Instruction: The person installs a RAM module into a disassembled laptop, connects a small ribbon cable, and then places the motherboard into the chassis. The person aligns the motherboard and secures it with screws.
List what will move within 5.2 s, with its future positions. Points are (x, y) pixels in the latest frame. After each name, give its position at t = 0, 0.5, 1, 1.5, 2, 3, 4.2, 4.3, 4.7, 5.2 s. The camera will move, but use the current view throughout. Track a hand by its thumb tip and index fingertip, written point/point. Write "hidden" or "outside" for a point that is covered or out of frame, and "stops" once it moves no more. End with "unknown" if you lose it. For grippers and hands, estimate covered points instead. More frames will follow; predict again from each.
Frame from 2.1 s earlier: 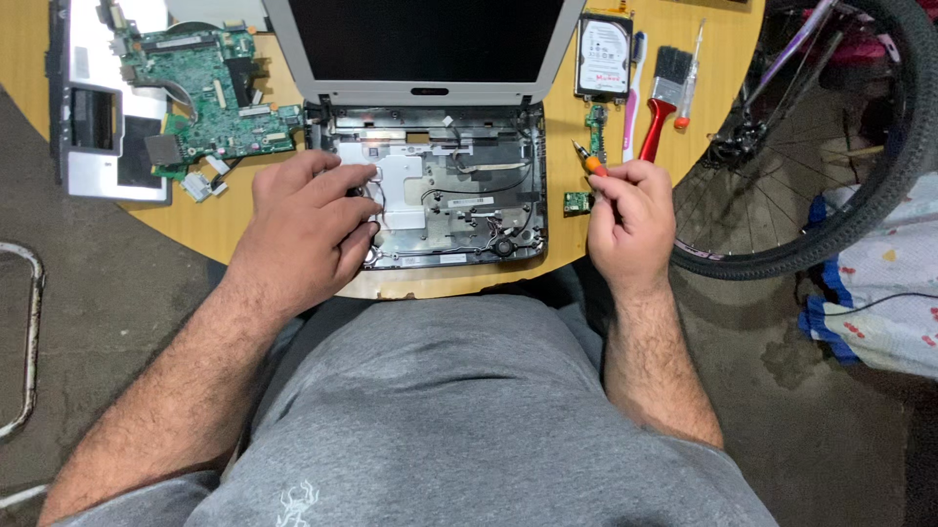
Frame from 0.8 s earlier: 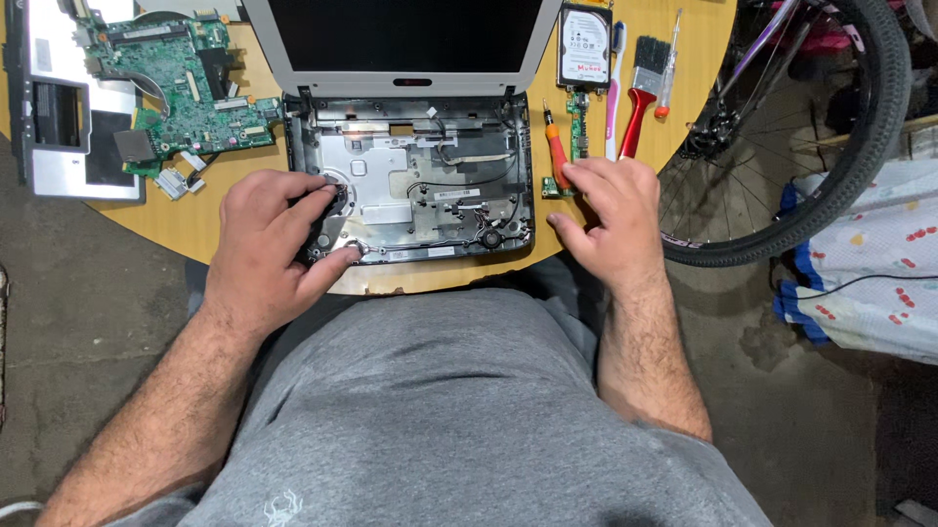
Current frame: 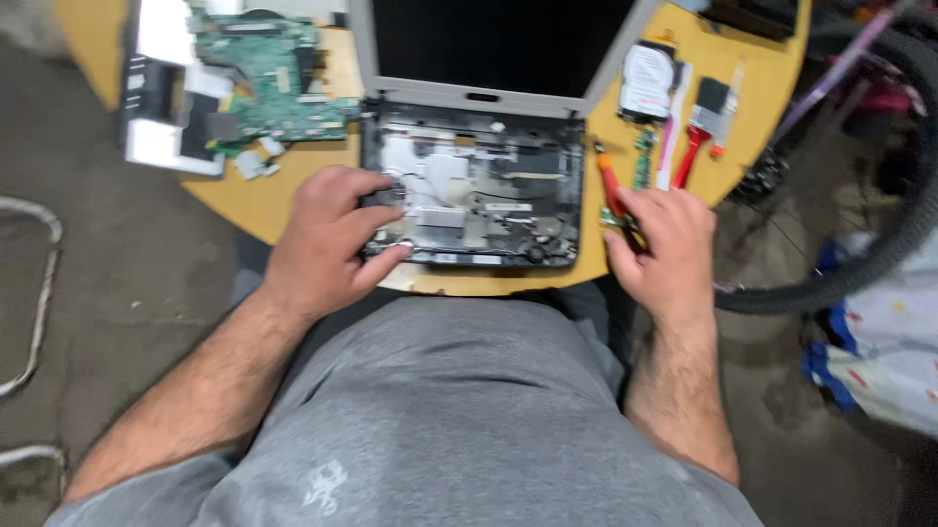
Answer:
narrow L-shaped green circuit board: (642, 170) (642, 170) (642, 170) (642, 170) (649, 180) (654, 205) (582, 154) (580, 156) (577, 156) (576, 163)
left hand: (411, 243)/(400, 214) (394, 240)/(384, 211) (405, 246)/(402, 205) (461, 252)/(464, 231) (507, 283)/(532, 214) (530, 287)/(547, 253) (515, 291)/(536, 258) (515, 290)/(536, 258) (518, 291)/(535, 259) (528, 279)/(529, 250)
right hand: (603, 231)/(616, 192) (529, 278)/(535, 246) (633, 243)/(637, 201) (611, 235)/(621, 209) (622, 250)/(634, 223) (605, 273)/(613, 245) (549, 230)/(560, 210) (551, 230)/(562, 210) (557, 230)/(566, 208) (550, 236)/(557, 210)

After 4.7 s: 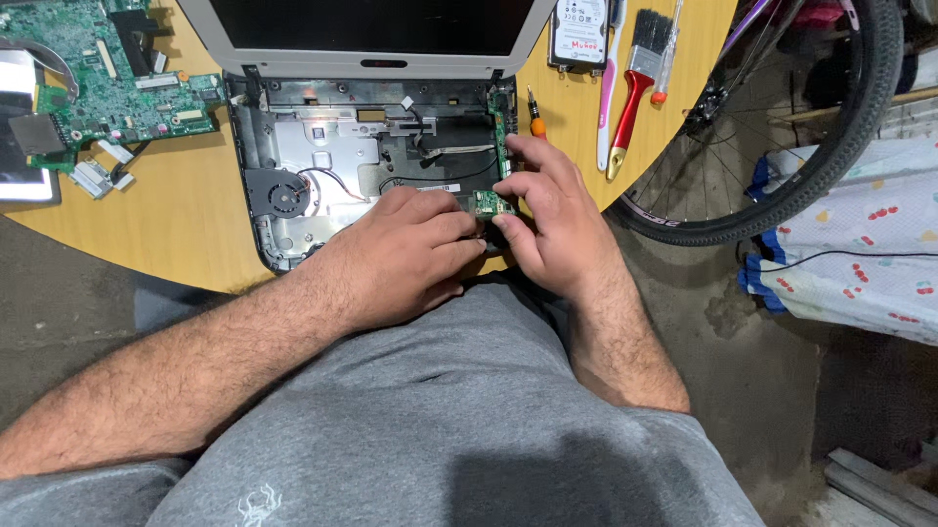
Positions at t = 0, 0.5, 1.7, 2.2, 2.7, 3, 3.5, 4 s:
narrow L-shaped green circuit board: (501, 151) (500, 154) (503, 155) (500, 152) (494, 143) (529, 172) (518, 189) (517, 182)
left hand: (460, 284)/(474, 248) (469, 275)/(466, 241) (478, 215)/(474, 206) (476, 212)/(480, 203) (478, 228)/(487, 212) (478, 236)/(489, 227) (479, 263)/(491, 250) (478, 255)/(487, 245)
right hand: (495, 214)/(502, 188) (489, 218)/(493, 190) (492, 213)/(496, 204) (490, 211)/(494, 194) (488, 159)/(503, 112) (586, 118)/(583, 110) (487, 137)/(481, 118) (488, 136)/(487, 97)

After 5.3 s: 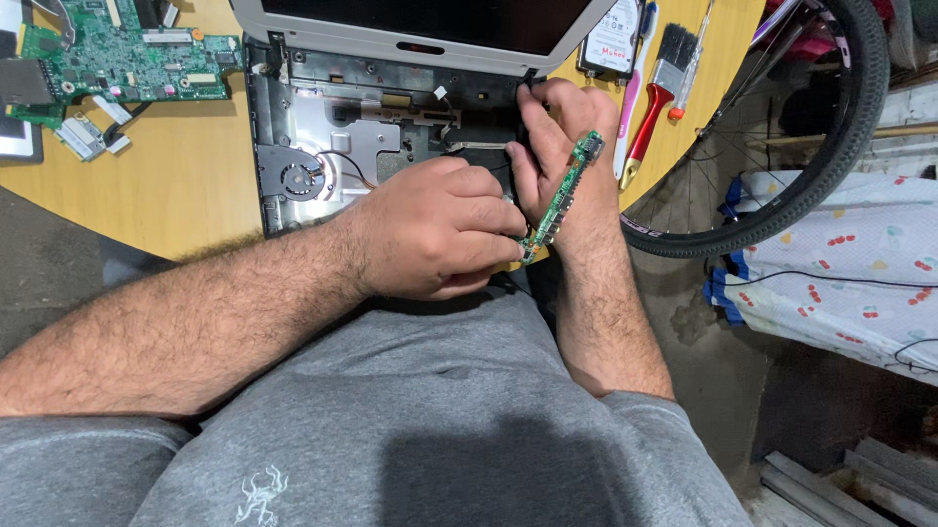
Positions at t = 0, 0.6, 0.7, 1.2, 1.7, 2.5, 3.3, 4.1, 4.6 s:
narrow L-shaped green circuit board: (564, 190) (552, 177) (554, 179) (548, 169) (562, 158) (547, 161) (541, 156) (510, 175) (513, 164)
left hand: (505, 267)/(518, 253) (507, 253)/(513, 241) (506, 255)/(514, 243) (498, 244)/(511, 234) (501, 237)/(516, 224) (497, 241)/(506, 227) (494, 231)/(502, 220) (484, 236)/(490, 228) (484, 231)/(490, 221)
right hand: (516, 139)/(522, 91) (513, 147)/(522, 92) (514, 144)/(521, 92) (527, 141)/(518, 103) (526, 153)/(521, 118) (509, 148)/(523, 95) (505, 148)/(518, 93) (567, 115)/(524, 96) (563, 117)/(522, 94)

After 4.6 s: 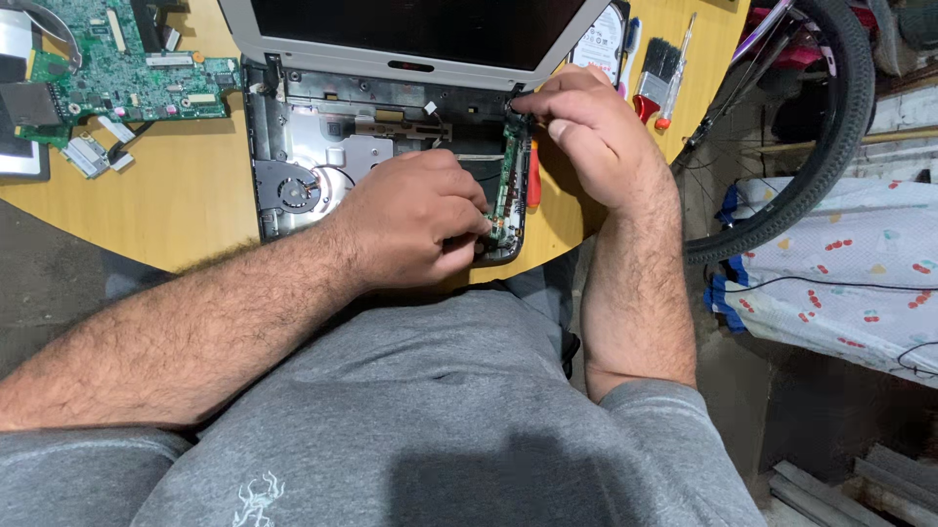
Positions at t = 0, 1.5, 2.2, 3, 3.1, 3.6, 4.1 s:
left hand: (480, 239)/(486, 228) (479, 221)/(477, 213) (480, 217)/(477, 210) (481, 220)/(477, 211) (484, 218)/(478, 208) (479, 219)/(477, 210) (488, 218)/(484, 207)
right hand: (555, 127)/(515, 106) (518, 146)/(529, 119) (484, 224)/(504, 150) (487, 219)/(499, 196) (493, 209)/(503, 186) (506, 153)/(516, 109) (511, 152)/(519, 111)

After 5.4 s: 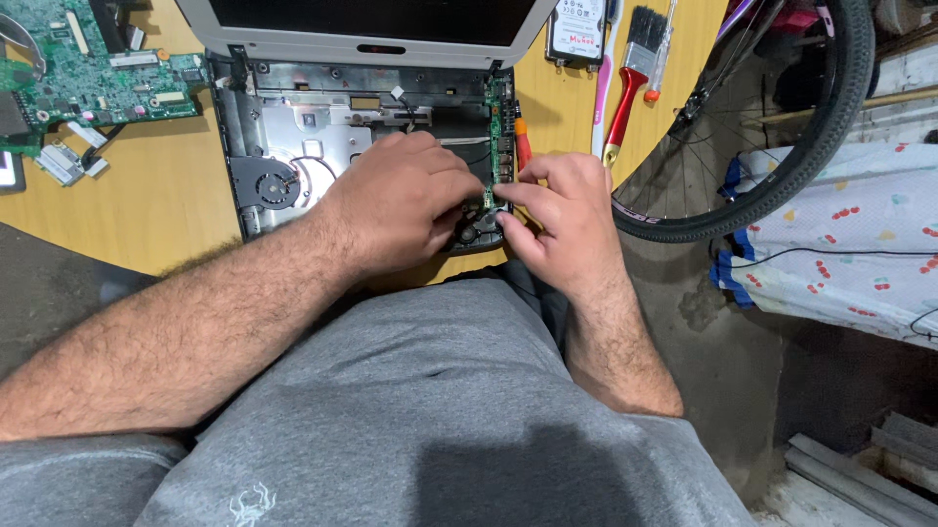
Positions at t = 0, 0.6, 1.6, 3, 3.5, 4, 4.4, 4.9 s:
left hand: (466, 215)/(471, 194) (454, 208)/(472, 187) (454, 219)/(480, 169) (477, 226)/(466, 229) (461, 208)/(456, 206) (484, 246)/(475, 245) (473, 266)/(470, 263) (318, 197)/(331, 182)

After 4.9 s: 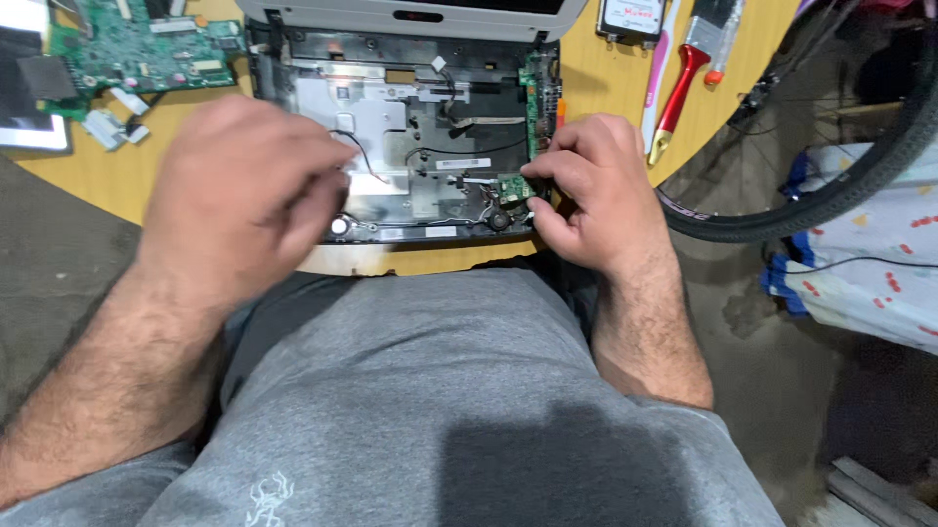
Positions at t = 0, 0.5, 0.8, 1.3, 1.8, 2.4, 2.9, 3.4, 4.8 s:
black cable with white connectors: (148, 107) (148, 107) (148, 107) (148, 107) (148, 107) (215, 118) (185, 108) (368, 180) hidden
left hand: (344, 172)/(358, 157) (298, 179)/(304, 139) (264, 150)/(271, 103) outside (86, 140)/(42, 76) (171, 158)/(146, 159) (106, 152)/(96, 151) (282, 210)/(296, 205) (496, 153)/(487, 152)

